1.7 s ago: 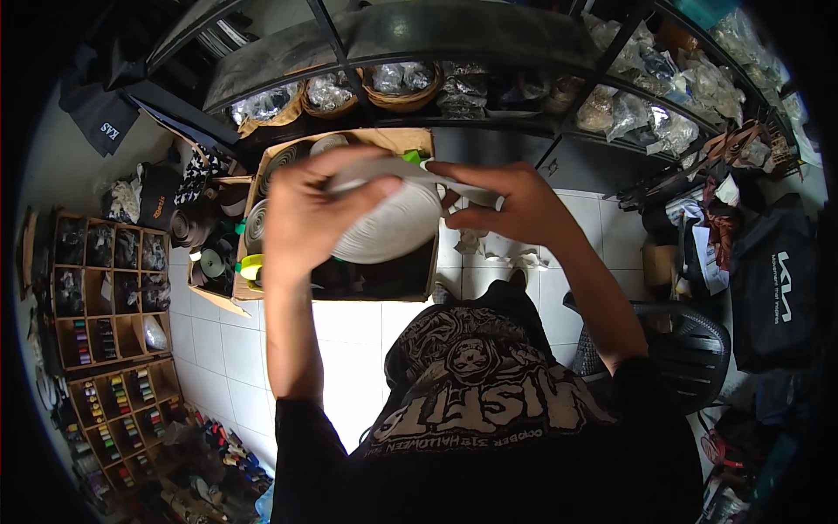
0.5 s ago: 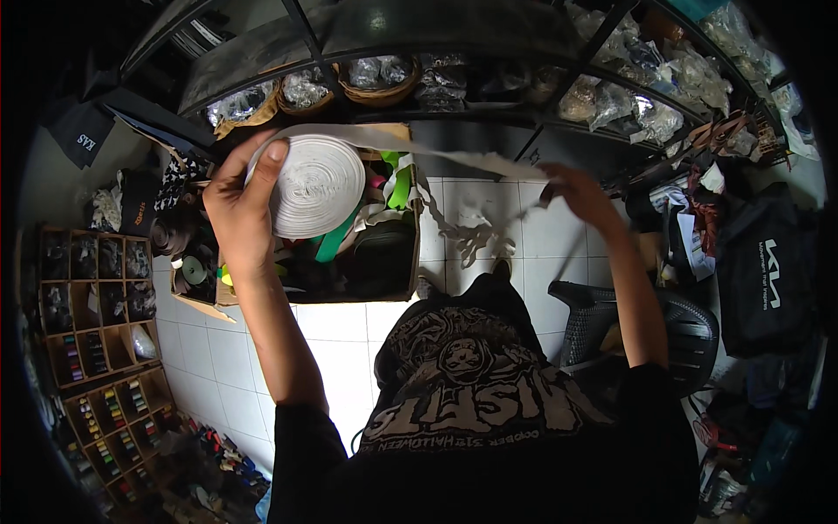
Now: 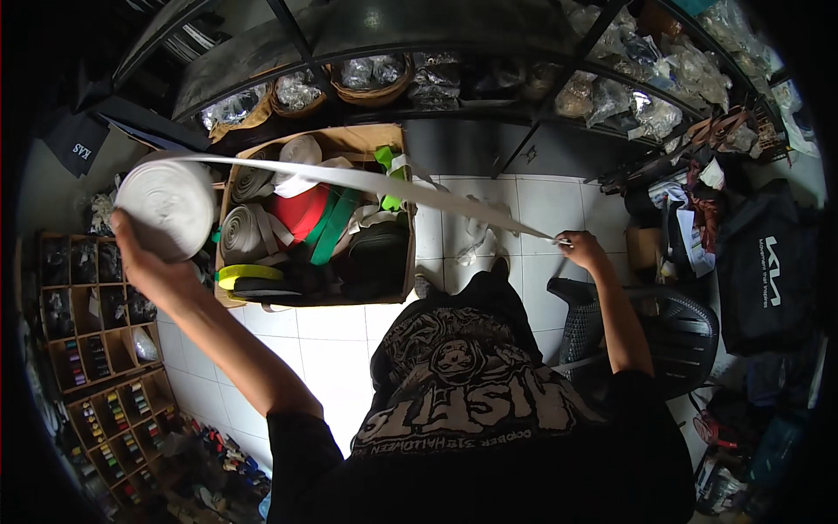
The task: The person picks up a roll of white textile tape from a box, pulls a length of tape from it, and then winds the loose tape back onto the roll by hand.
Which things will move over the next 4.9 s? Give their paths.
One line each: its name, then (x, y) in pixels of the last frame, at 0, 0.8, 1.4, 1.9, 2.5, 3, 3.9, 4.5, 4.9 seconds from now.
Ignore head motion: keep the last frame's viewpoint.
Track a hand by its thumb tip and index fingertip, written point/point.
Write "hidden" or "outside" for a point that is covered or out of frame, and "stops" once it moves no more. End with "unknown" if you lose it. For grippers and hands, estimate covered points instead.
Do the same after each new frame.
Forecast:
roll of white textile tape: (166, 207) (235, 197) (237, 218) (206, 283) (208, 295) (227, 267) (445, 177) (91, 131) (185, 132)
left hand: (115, 215)/(127, 202) (180, 191)/(192, 182) (187, 206)/(193, 196) (157, 288)/(164, 276) (167, 296)/(173, 284) (186, 256)/(188, 245) (441, 136)/(453, 99) unknown
right hand: (561, 245)/(558, 235) (658, 141)/(657, 131) (571, 195)/(565, 184) (413, 206)/(416, 171) (481, 122)/(479, 121) (604, 122)/(588, 110) (488, 97)/(487, 84) (469, 188)/(475, 184) (498, 159)/(500, 159)

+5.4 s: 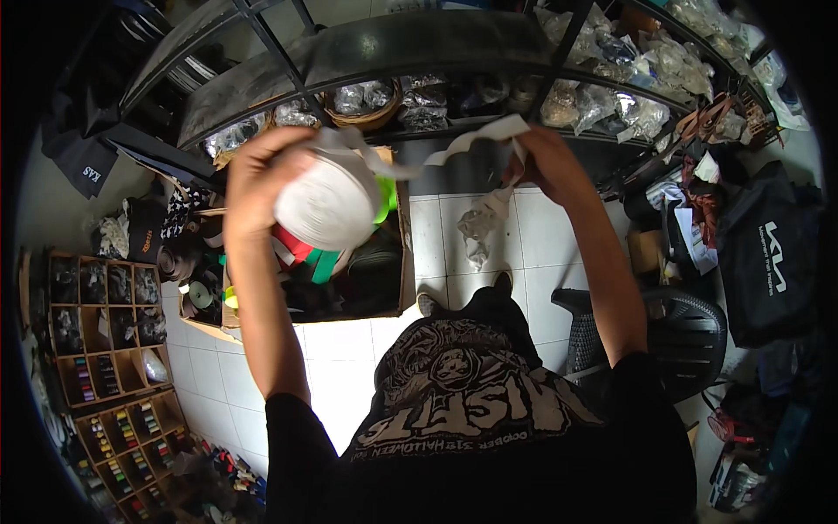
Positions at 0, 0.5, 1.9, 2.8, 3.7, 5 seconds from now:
roll of white textile tape: (326, 199) (444, 252) (445, 257) (190, 227) (174, 198) (359, 219)
left hand: (307, 160)/(309, 135) (457, 223)/(464, 199) (457, 235)/(463, 209) (180, 220)/(172, 188) (122, 211)/(133, 187) (328, 181)/(326, 150)
right hand: (519, 129)/(503, 142) (483, 63)/(457, 73) (493, 120)/(477, 101) (665, 178)/(660, 175) (692, 185)/(689, 177) (557, 170)/(552, 156)

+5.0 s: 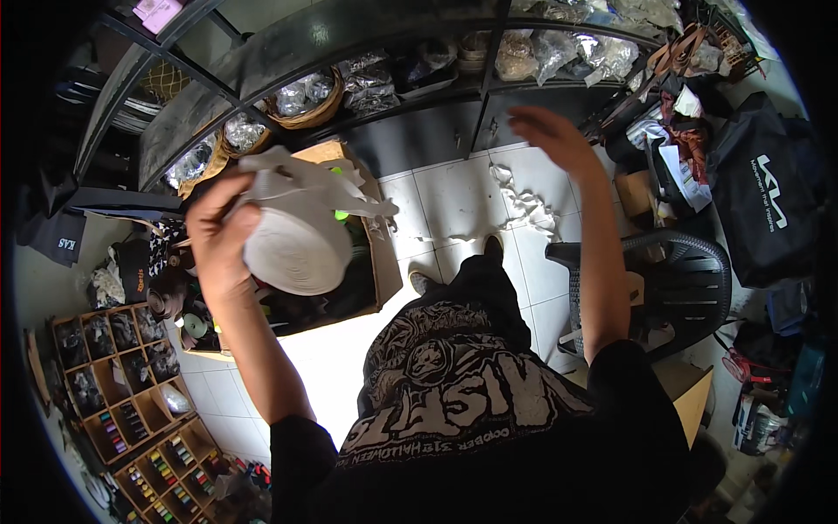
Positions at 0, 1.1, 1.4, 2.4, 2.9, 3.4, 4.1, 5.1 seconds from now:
roll of white textile tape: (296, 240) (319, 287) (304, 265) (254, 191) (312, 236) (335, 228) (342, 233) (321, 235)
left hand: (253, 212)/(249, 177) (353, 278)/(354, 245) (316, 252)/(307, 215) (188, 186)/(190, 172) (278, 201)/(289, 187) (310, 204)/(317, 190) (310, 191)/(313, 184) (282, 206)/(294, 191)
right hand: (516, 130)/(508, 115) (384, 212)/(343, 165) (443, 213)/(415, 174) (302, 222)/(301, 142) (340, 221)/(318, 153) (354, 196)/(334, 168) (341, 182)/(327, 165) (350, 224)/(328, 163)

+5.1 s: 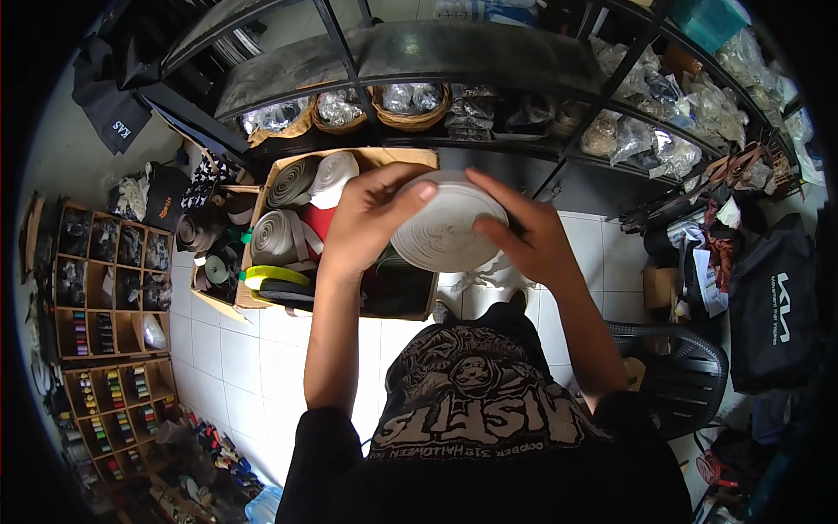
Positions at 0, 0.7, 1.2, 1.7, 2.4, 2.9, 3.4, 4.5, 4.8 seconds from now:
roll of white textile tape: (448, 223) (446, 232) (437, 183) (433, 229) (438, 239) (416, 170) (433, 205) (441, 230) (440, 219)
left hand: (428, 182)/(433, 175) (453, 207)/(449, 189) (386, 147)/(405, 147) (422, 178)/(428, 173) (443, 199)/(445, 186) (362, 139)/(390, 137) (419, 170)/(423, 157) (434, 234)/(418, 186) (389, 195)/(383, 164)
right hand: (478, 224)/(477, 165) (483, 220)/(476, 177) (460, 220)/(485, 152) (471, 227)/(460, 171) (465, 225)/(449, 189) (453, 202)/(469, 153) (462, 211)/(462, 145) (506, 214)/(506, 175) (497, 231)/(504, 179)

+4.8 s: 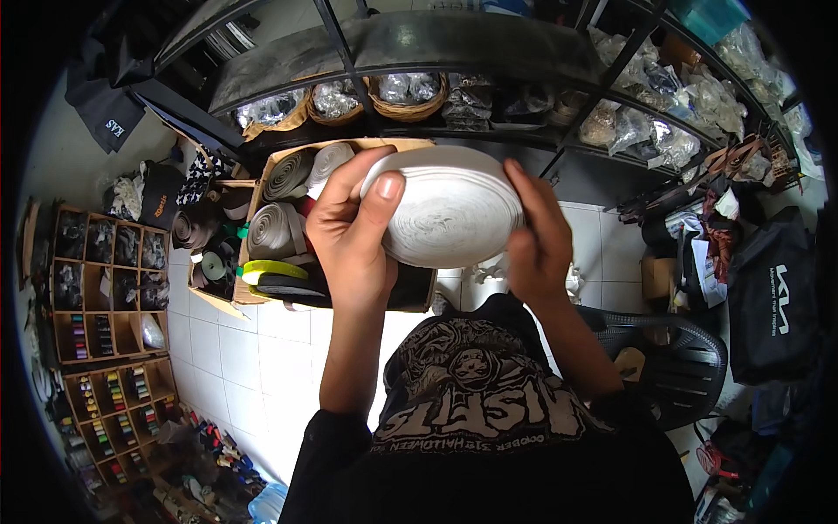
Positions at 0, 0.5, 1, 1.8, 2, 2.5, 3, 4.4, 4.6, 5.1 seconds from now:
roll of white textile tape: (445, 207) (450, 243) (449, 231) (405, 161) (418, 159) (445, 227) (450, 231) (428, 159) (438, 202) (446, 203)
left hand: (393, 182)/(386, 151) (455, 207)/(451, 176) (451, 198)/(442, 163) (335, 148)/(345, 127) (349, 174)/(358, 144) (443, 243)/(431, 175) (459, 236)/(448, 175) (339, 153)/(381, 136) (388, 154)/(413, 151) (386, 150)/(418, 155)
right hand: (503, 219)/(510, 166) (489, 231)/(476, 186) (480, 220)/(466, 181) (438, 216)/(470, 148) (448, 193)/(485, 128) (485, 268)/(477, 201) (495, 251)/(480, 210) (439, 208)/(499, 122) (467, 218)/(476, 138) (475, 218)/(475, 144)

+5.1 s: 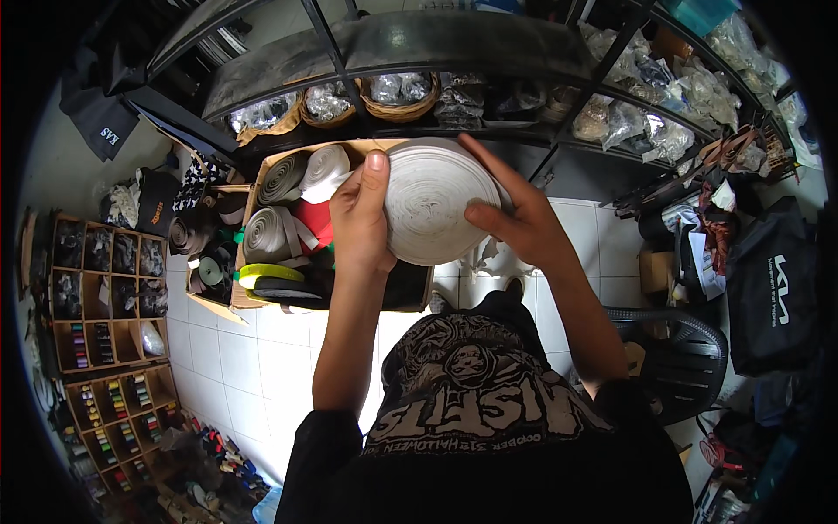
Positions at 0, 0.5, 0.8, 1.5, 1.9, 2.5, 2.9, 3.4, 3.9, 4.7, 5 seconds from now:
roll of white textile tape: (436, 202) (426, 220) (426, 198) (419, 200) (443, 224) (417, 182) (446, 198) (451, 225) (420, 149) (437, 165) (428, 148)
left hand: (374, 150)/(407, 155) (428, 175)/(430, 168) (399, 150)/(403, 147) (320, 210)/(358, 153) (422, 228)/(414, 168) (328, 131)/(368, 125) (374, 141)/(400, 136) (438, 166)/(445, 162) (324, 113)/(371, 108) (364, 120)/(390, 120) (324, 129)/(370, 113)
right hand: (465, 215)/(464, 141) (457, 230)/(446, 151) (462, 224)/(457, 135) (466, 240)/(476, 177) (489, 257)/(480, 190) (456, 249)/(477, 129) (453, 229)/(479, 122) (463, 254)/(461, 146) (440, 192)/(473, 106) (445, 207)/(454, 151) (440, 200)/(447, 150)

